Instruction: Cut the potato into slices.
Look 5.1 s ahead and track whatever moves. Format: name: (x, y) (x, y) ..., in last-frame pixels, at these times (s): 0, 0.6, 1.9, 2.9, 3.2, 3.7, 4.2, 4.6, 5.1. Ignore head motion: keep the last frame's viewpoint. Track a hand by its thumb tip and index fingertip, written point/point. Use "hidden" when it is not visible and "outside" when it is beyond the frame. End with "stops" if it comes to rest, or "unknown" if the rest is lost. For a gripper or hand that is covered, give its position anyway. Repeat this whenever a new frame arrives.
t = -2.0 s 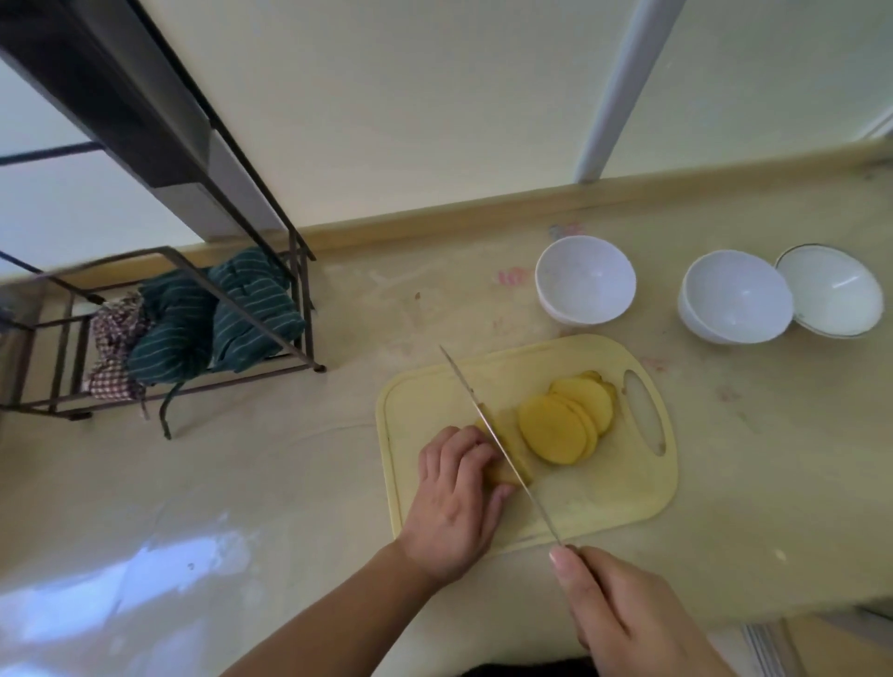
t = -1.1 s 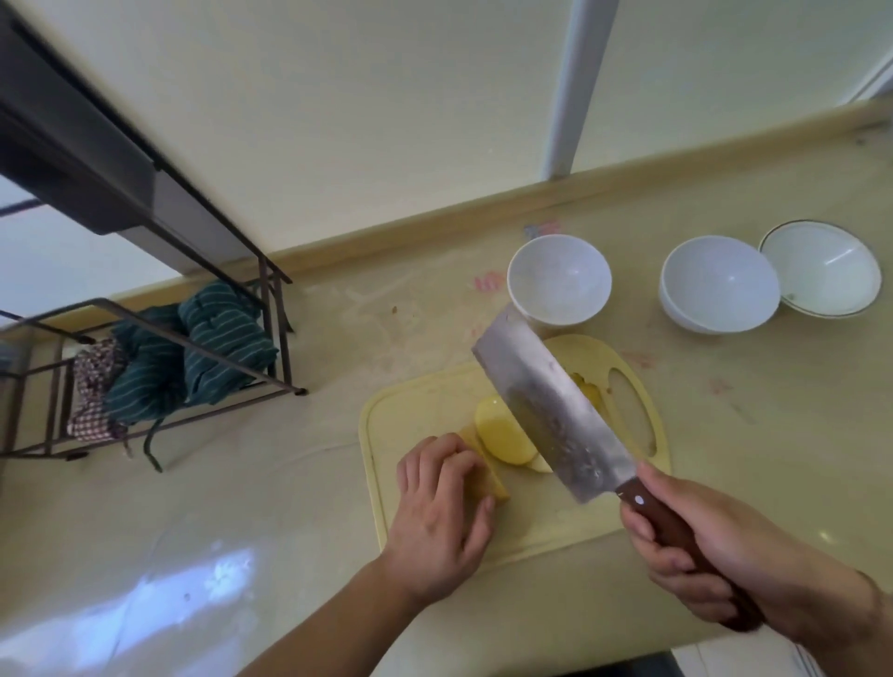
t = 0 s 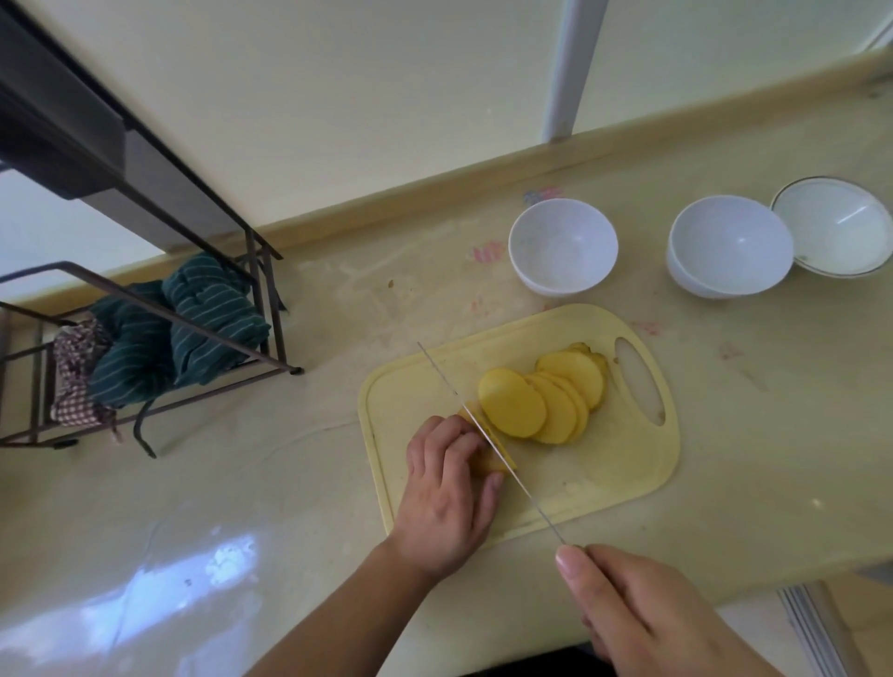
cleaver with wooden handle: (493, 444) (493, 445) (512, 421) (473, 455) (530, 411) (570, 380) (629, 325) (491, 458) (541, 404)
potato chunk: (483, 449) (483, 449) (476, 447) (468, 457) (477, 452) (483, 453) (478, 452) (462, 466) (452, 493)
left hand: (495, 462)/(479, 429) (490, 459)/(481, 426) (492, 464)/(484, 437) (474, 469)/(469, 441) (477, 474)/(469, 449) (489, 479)/(472, 448) (483, 477)/(475, 442) (486, 477)/(471, 432) (444, 457)/(435, 424)
right hand: (574, 555)/(566, 599) (572, 557)/(560, 595) (573, 474)/(587, 548) (556, 565)/(546, 605) (598, 463)/(616, 572) (646, 421)/(653, 487) (722, 391)/(706, 490) (614, 610)/(599, 579) (593, 463)/(572, 566)

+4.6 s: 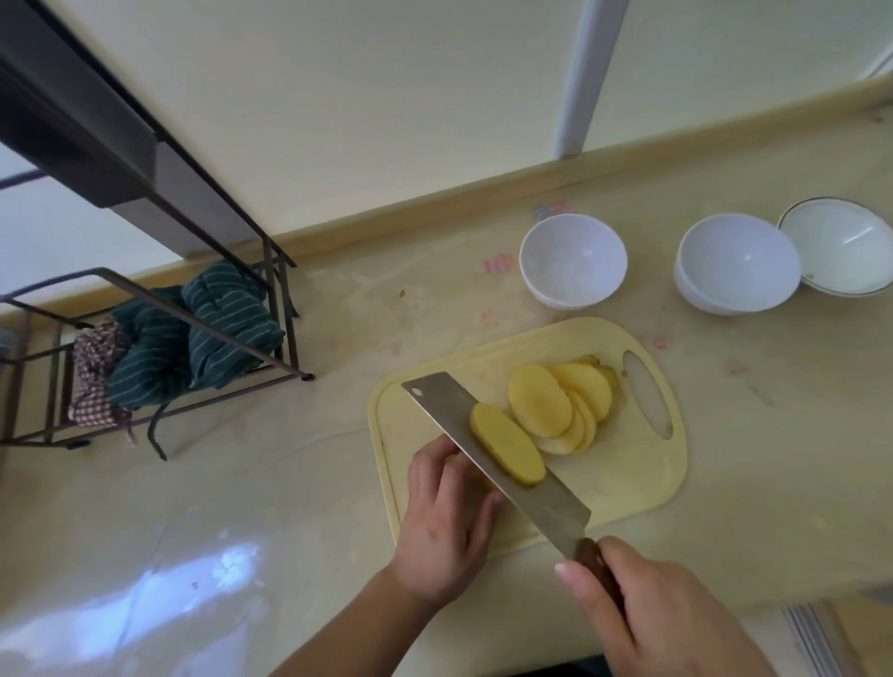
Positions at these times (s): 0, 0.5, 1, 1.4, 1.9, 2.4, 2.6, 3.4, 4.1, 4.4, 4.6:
cleaver with wooden handle: (502, 468) (552, 415) (550, 412) (610, 394) (742, 388) (712, 381) (653, 402) (485, 455) (496, 451) (477, 462) (473, 465)
potato chunk: (474, 475) (466, 501) (466, 501) (466, 501) (466, 501) (466, 501) (466, 501) (445, 488) (464, 476) (466, 474) (469, 470)
oval potato slice: (508, 444) (508, 431) (507, 418) (507, 408) (547, 397) (524, 410) stops
left hand: (495, 487)/(481, 441) (454, 466)/(446, 433) (468, 381)/(558, 386) (472, 389)/(536, 383) (512, 386)/(498, 348) (477, 407)/(460, 354) (435, 535)/(406, 410) (487, 505)/(450, 437) (488, 493)/(468, 456) stops
right hand: (627, 620)/(608, 591) (604, 475)/(583, 576) (614, 481)/(626, 560) (671, 470)/(674, 545) (786, 472)/(787, 546) (750, 473)/(738, 554) (711, 477)/(680, 547) (532, 537)/(553, 605) (556, 557)/(577, 621) (549, 563)/(554, 623) (552, 581)/(567, 630)

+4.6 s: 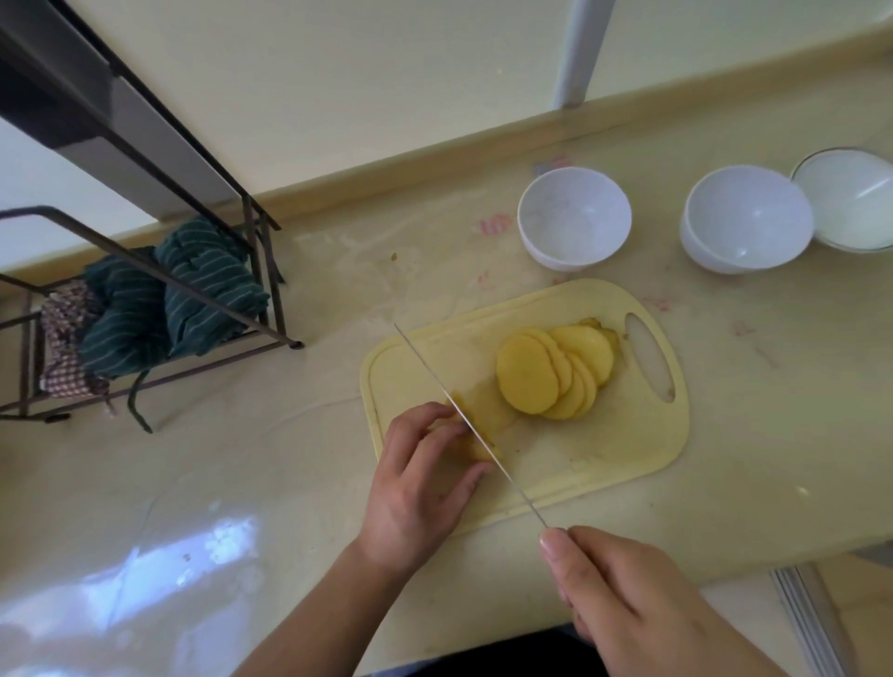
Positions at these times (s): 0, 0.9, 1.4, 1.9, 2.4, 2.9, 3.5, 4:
cleaver with wooden handle: (472, 427) (473, 411) (476, 424) (487, 443) (472, 414) (506, 376) (557, 329) (479, 415)
right hand: (556, 543)/(570, 592) (548, 501)/(558, 559) (544, 538)/(540, 586) (543, 538)/(511, 592) (529, 477)/(564, 544) (570, 428)/(584, 500) (647, 390)/(650, 486) (550, 512)/(582, 578)

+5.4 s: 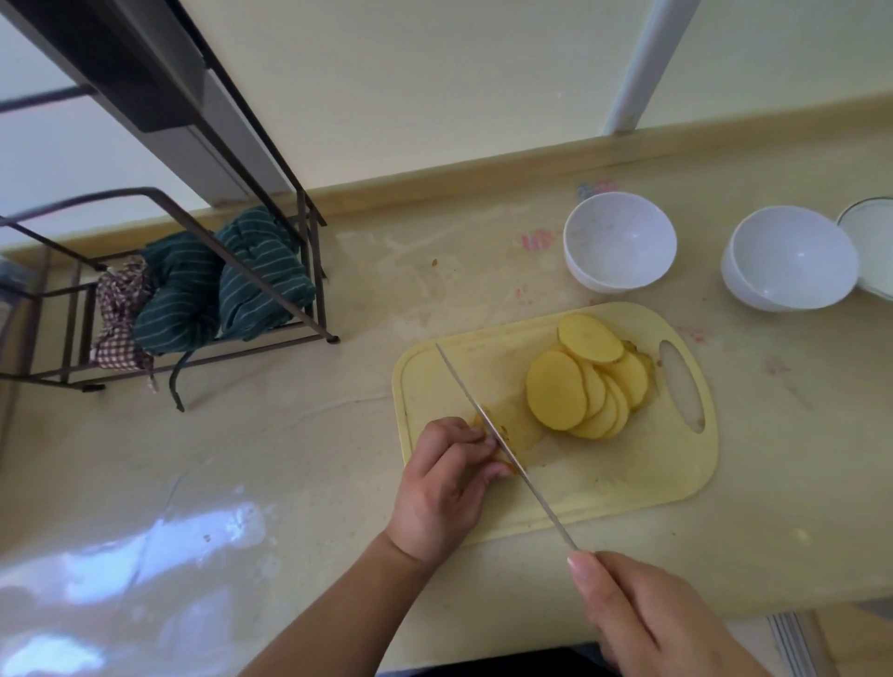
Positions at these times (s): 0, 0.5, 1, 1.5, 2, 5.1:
cleaver with wooden handle: (508, 449) (516, 461) (511, 456) (556, 389) (631, 329) hidden
right hand: (600, 572)/(584, 624) (568, 546)/(587, 627) (556, 543)/(560, 606) (614, 455)/(619, 528) (690, 396)/(675, 453) unknown

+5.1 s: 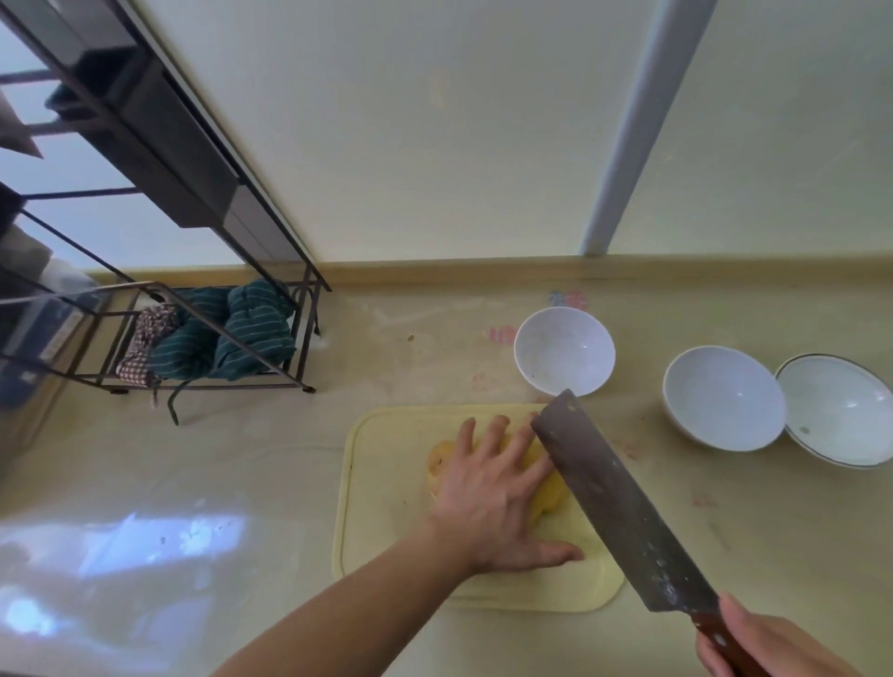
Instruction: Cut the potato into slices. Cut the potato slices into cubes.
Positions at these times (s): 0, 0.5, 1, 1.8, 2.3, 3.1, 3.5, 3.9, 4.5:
cleaver with wooden handle: hidden hidden (574, 491) (591, 496) (580, 516) (561, 544) (547, 542) (553, 555) (527, 531)
potato chunk: hidden (407, 448) (357, 432) stops
pile of potato slices: hidden (471, 460) (417, 435) stops
small brownish ginger piece: hidden hidden hidden (494, 445) (510, 517) stops

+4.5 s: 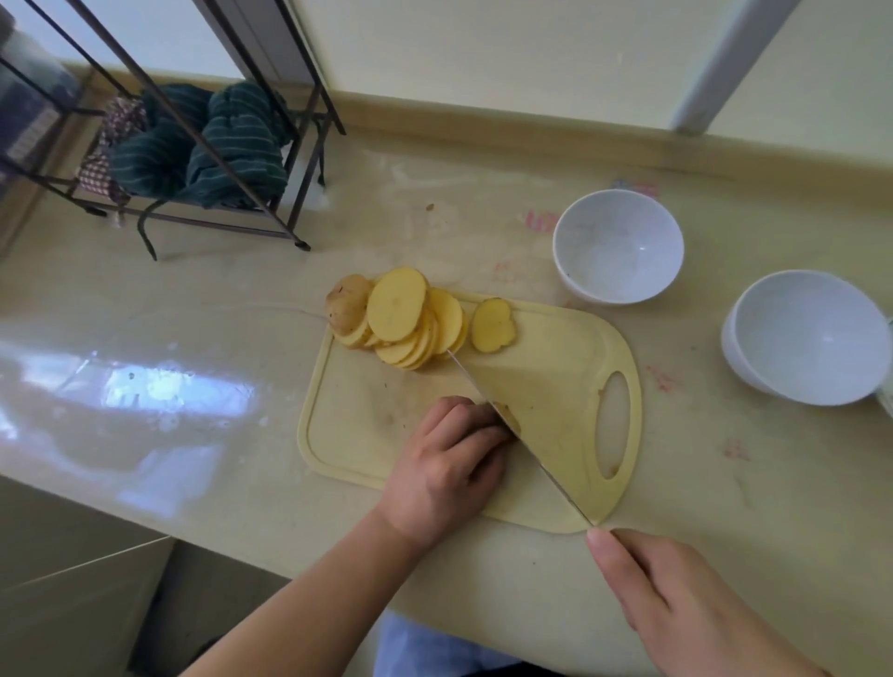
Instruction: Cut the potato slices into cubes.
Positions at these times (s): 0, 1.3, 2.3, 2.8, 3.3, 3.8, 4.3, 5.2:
cleaver with wooden handle: (522, 440) (517, 449) (588, 445) (563, 457) (562, 486) (569, 495) (568, 492) (546, 473)
small brownish ginger piece: (501, 420) (498, 424) (507, 436) (520, 444) (522, 441) (523, 440) (523, 440) (515, 444)
left hand: (499, 435)/(500, 422) (494, 437)/(494, 430) (505, 447)/(503, 423) (525, 453)/(515, 434) (515, 447)/(516, 442) (515, 449)/(518, 440) (516, 447)/(519, 438) (508, 454)/(508, 448)
right hand: (612, 542)/(617, 560) (601, 548)/(621, 579) (649, 530)/(678, 627) (634, 553)/(666, 626) (672, 631)/(675, 644) (681, 647)/(669, 652) (616, 594)/(664, 668) (637, 596)/(660, 624)

